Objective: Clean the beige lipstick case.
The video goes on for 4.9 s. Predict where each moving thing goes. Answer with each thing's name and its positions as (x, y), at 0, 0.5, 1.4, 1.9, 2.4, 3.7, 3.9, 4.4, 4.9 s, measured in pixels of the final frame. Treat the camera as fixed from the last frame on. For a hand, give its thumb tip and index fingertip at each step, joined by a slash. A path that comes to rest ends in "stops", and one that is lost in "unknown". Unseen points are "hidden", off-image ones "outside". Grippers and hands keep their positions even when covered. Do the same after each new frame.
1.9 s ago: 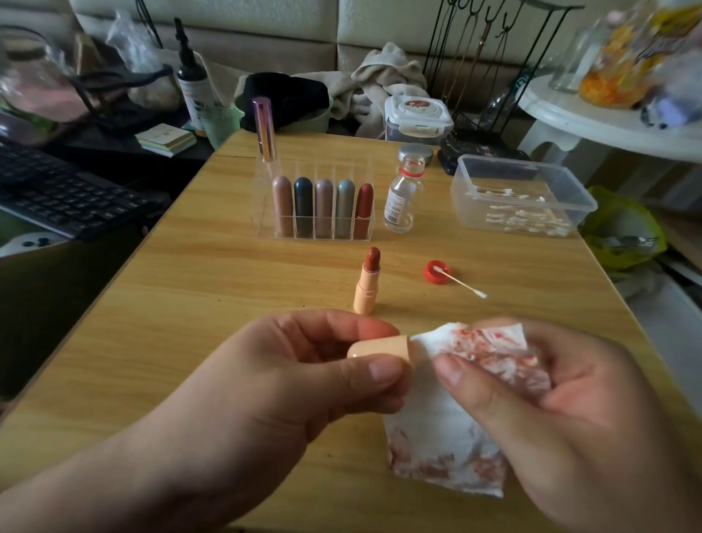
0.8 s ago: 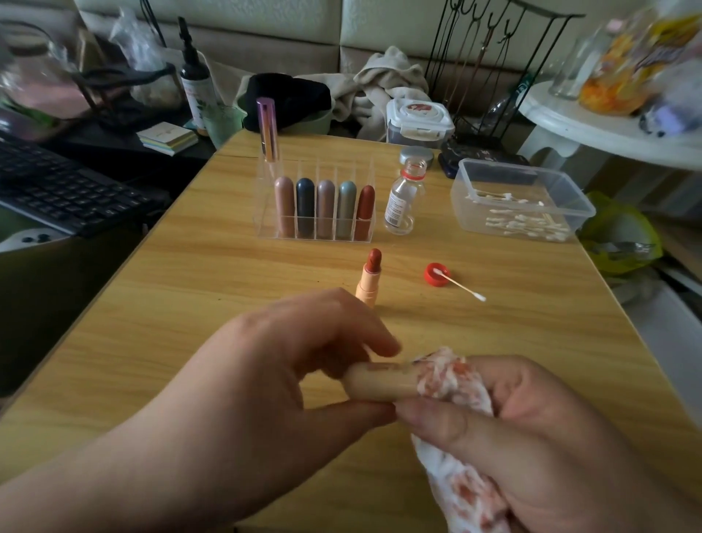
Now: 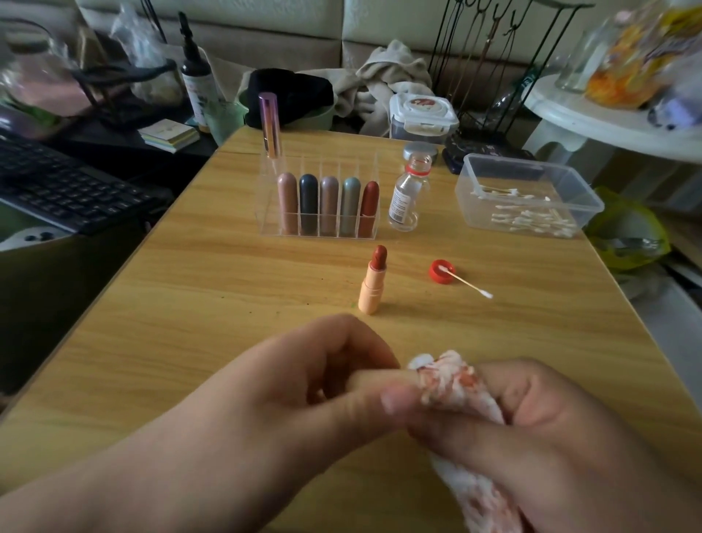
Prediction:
beige lipstick cap: (378, 380) (294, 291) (313, 246) (313, 246) (313, 246) (337, 250) (342, 265) (380, 313) (380, 318)
beige lipstick tube: (373, 285) (373, 285) (373, 281) (387, 256) (378, 290) (411, 298) (391, 321) (410, 344) (401, 385)
stained white wipe: (461, 407) (518, 406) (440, 434) stops
left hand: (413, 386)/(396, 367) (321, 298)/(330, 290) (360, 291)/(356, 261) (397, 267)/(401, 266) (397, 302)/(406, 302) (301, 223)/(369, 241) (304, 213)/(377, 268) (359, 283)/(368, 293) (365, 291)/(387, 277)
right hand: (415, 421)/(368, 392) (471, 348)/(420, 335) (359, 362)/(351, 312) (382, 308)/(396, 292) (358, 344)/(371, 343) (422, 315)/(394, 342) (407, 350)/(374, 369) (399, 362)/(385, 374) (394, 358)/(373, 396)

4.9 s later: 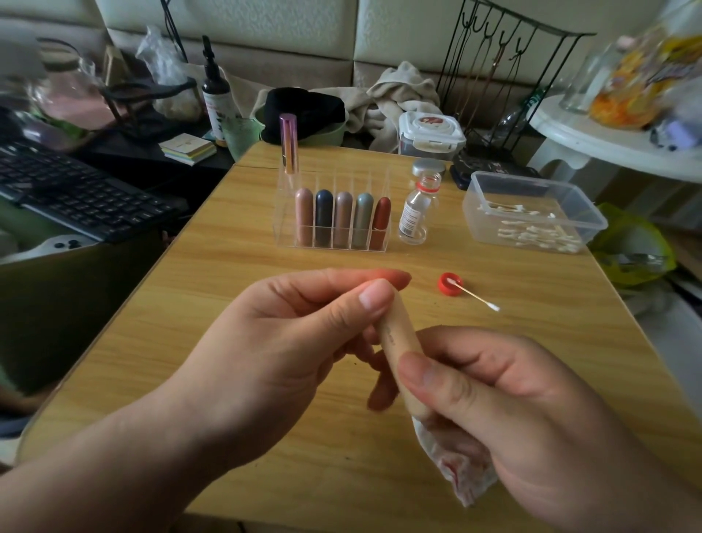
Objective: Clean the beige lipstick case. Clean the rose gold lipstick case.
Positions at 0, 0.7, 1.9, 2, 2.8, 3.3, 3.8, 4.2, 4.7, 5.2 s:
beige lipstick cap: (395, 327) (287, 146) (281, 201) stops
beige lipstick tube: (416, 390) (283, 182) (283, 230) stops
rose gold lipstick tube: (290, 171) (290, 171) (290, 164) (288, 161) (377, 334) (372, 283) (363, 289) (362, 284) (372, 278) (366, 294)
purple metallic lipstick cap: (287, 135) (287, 135) (287, 129) (286, 126) (385, 295) (454, 268) (410, 289) (409, 298) stops
left hand: (386, 302)/(404, 289) (266, 254)/(257, 259) (258, 229)/(247, 195) (256, 229)/(245, 192) (387, 355)/(380, 331) (387, 310)/(375, 289) (378, 313)/(367, 298) (382, 310)/(369, 295) (400, 320)/(385, 318) (351, 284)/(367, 285)
right hand: (412, 363)/(391, 400) (266, 177)/(264, 120) (281, 139)/(284, 85) (281, 134)/(279, 88) (377, 310)/(373, 269) (448, 285)/(458, 264) (399, 305)/(422, 278) (398, 311)/(413, 258) (351, 364)/(367, 337) (359, 363)/(368, 346)

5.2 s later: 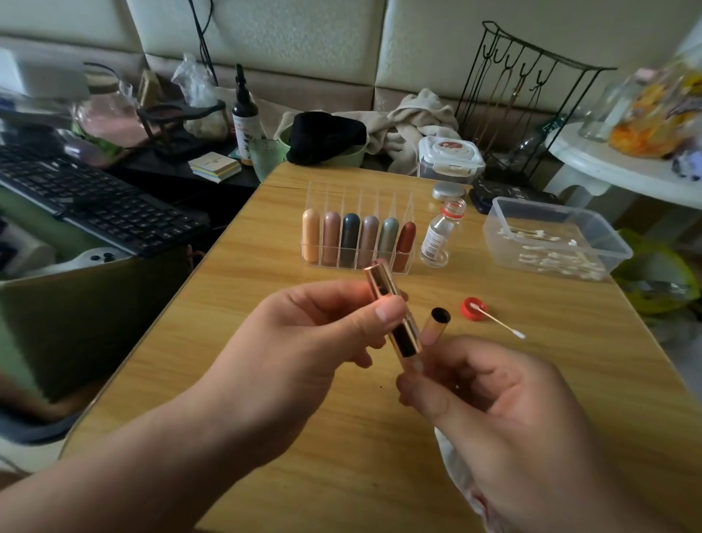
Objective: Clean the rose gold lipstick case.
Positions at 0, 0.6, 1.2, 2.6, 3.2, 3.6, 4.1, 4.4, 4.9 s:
stained white wipe: (461, 478) (482, 462) (496, 451) (480, 424) (489, 411) (491, 415) (502, 439) (488, 422) (485, 425)
rose gold lipstick tube: (397, 319) (396, 308) (388, 322) (431, 337) (447, 321) (481, 346) (489, 362) (487, 363) (483, 370)
left hand: (393, 312)/(405, 313) (388, 296)/(400, 297) (419, 377)/(414, 370) (459, 406)/(438, 388) (473, 374)/(450, 385) (490, 434)/(472, 406) (494, 416)/(482, 464) (501, 487)/(435, 430) (500, 474)/(454, 408)
right hand: (398, 389)/(403, 372) (436, 325)/(398, 371) (481, 362)/(494, 346) (463, 359)/(466, 365) (574, 341)/(470, 352) (506, 402)/(452, 376) (476, 404)/(455, 392) (481, 409)/(472, 394) (486, 430)/(469, 390)

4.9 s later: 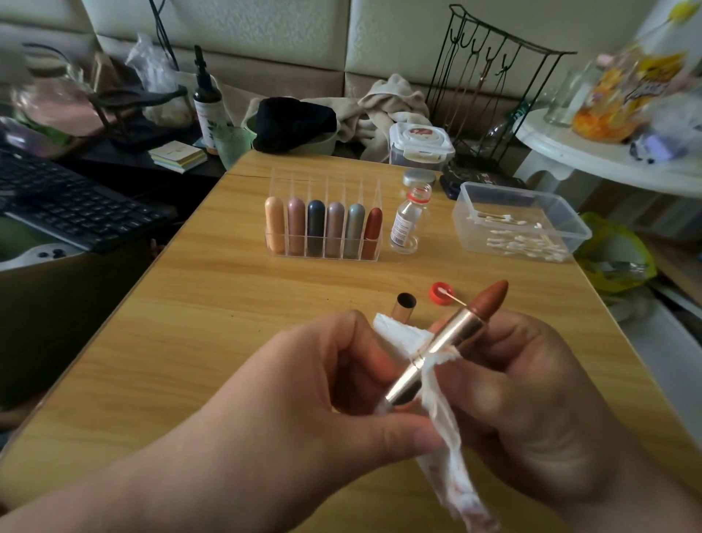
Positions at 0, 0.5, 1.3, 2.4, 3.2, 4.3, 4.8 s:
stained white wipe: (437, 407) (446, 418) (455, 402) (455, 384) (444, 391) (429, 289) (410, 312)
rose gold lipstick tube: (435, 352) (438, 344) (434, 352) (430, 361) (415, 362) (347, 281) (343, 282)
purple metallic lipstick cap: (403, 307) (403, 307) (403, 307) (403, 307) (403, 307) (403, 307) (388, 322)
left hand: (448, 454)/(408, 391) (432, 402)/(417, 402) (439, 403)/(413, 384) (419, 430)/(398, 376) (419, 417)/(387, 386) (359, 303)/(350, 286) (362, 303)/(351, 287)
right hand: (429, 411)/(422, 372) (463, 375)/(437, 354) (477, 395)/(451, 347) (475, 398)/(462, 342) (464, 376)/(457, 346) (436, 285)/(438, 302) (404, 313)/(404, 308)

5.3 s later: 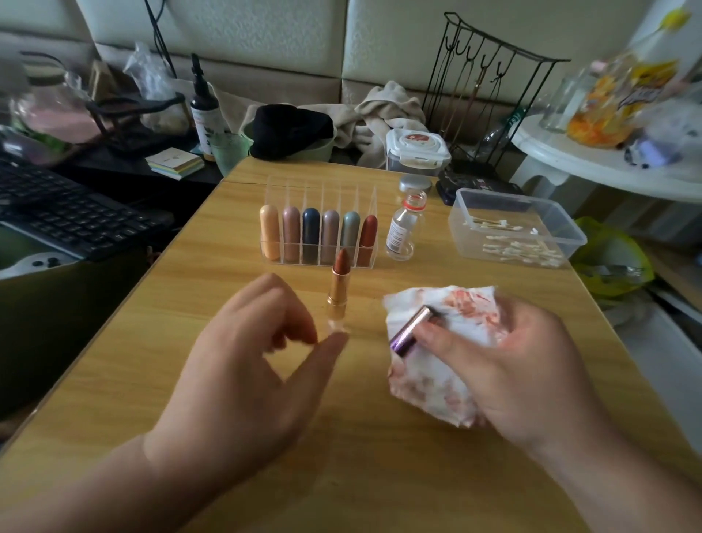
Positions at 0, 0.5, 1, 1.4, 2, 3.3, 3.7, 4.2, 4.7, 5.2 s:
stained white wipe: (439, 363) (432, 436) (438, 465) (434, 412) (413, 374) (418, 356) (409, 385) (402, 358) (457, 380) (451, 429)
purple metallic lipstick cap: (412, 330) (404, 370) (413, 391) (395, 368) (391, 375) (404, 380) (369, 386) (386, 399) (351, 374) (396, 387)
left hand: (350, 336)/(320, 337) (403, 391)/(409, 367) (400, 381)/(394, 428) (381, 381)/(386, 393) (388, 376)/(379, 413) (401, 373)/(395, 409) (386, 421)/(378, 405) (391, 358)/(380, 437) (378, 385)/(361, 377) (407, 445)/(394, 376)
right hand: (421, 328)/(439, 314) (439, 373)/(426, 377) (426, 396)/(407, 399) (456, 348)/(455, 346) (417, 401)/(438, 316) (415, 439)/(398, 347) (402, 440)/(385, 352) (393, 409)/(393, 320) (461, 356)/(456, 290) (477, 354)/(444, 301)

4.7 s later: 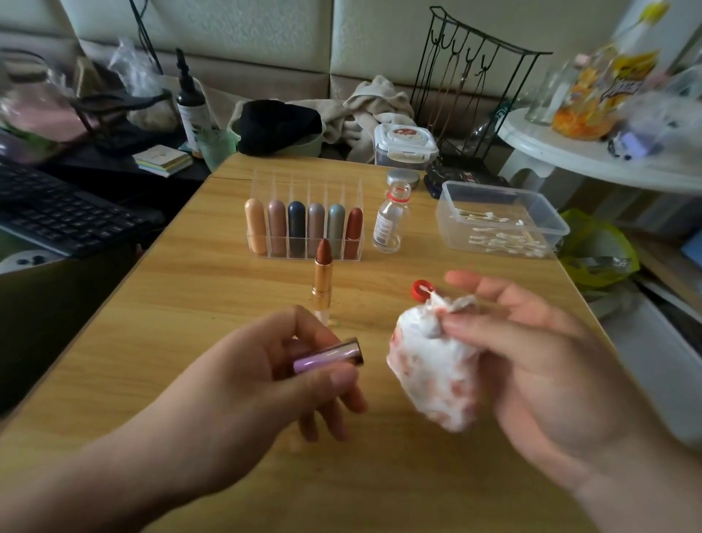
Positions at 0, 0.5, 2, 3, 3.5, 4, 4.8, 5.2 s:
stained white wipe: (433, 363) (425, 408) (401, 399) stops
rose gold lipstick tube: (322, 284) (322, 284) (322, 284) (321, 291) (319, 282) (324, 289) (337, 284) (351, 293)
purple metallic lipstick cap: (328, 358) (360, 363) (360, 354) (389, 313) stops
cotton swab: (430, 293) (430, 293) (430, 293) (430, 293) (430, 293) (443, 283) (452, 271) hidden
left hand: (356, 369)/(342, 364) (376, 420)/(369, 358) (355, 391)/(339, 357) (342, 317)/(333, 305) (340, 318)/(331, 308) (330, 362)/(345, 349) (332, 310)/(350, 337) (347, 343)/(343, 333)
right hand: (437, 339)/(435, 277) (451, 336)/(422, 287) (353, 364)/(361, 355) (381, 323)/(388, 305) (458, 305)/(467, 282) (460, 286)/(457, 306) (464, 279)/(467, 282) (430, 305)/(448, 298)

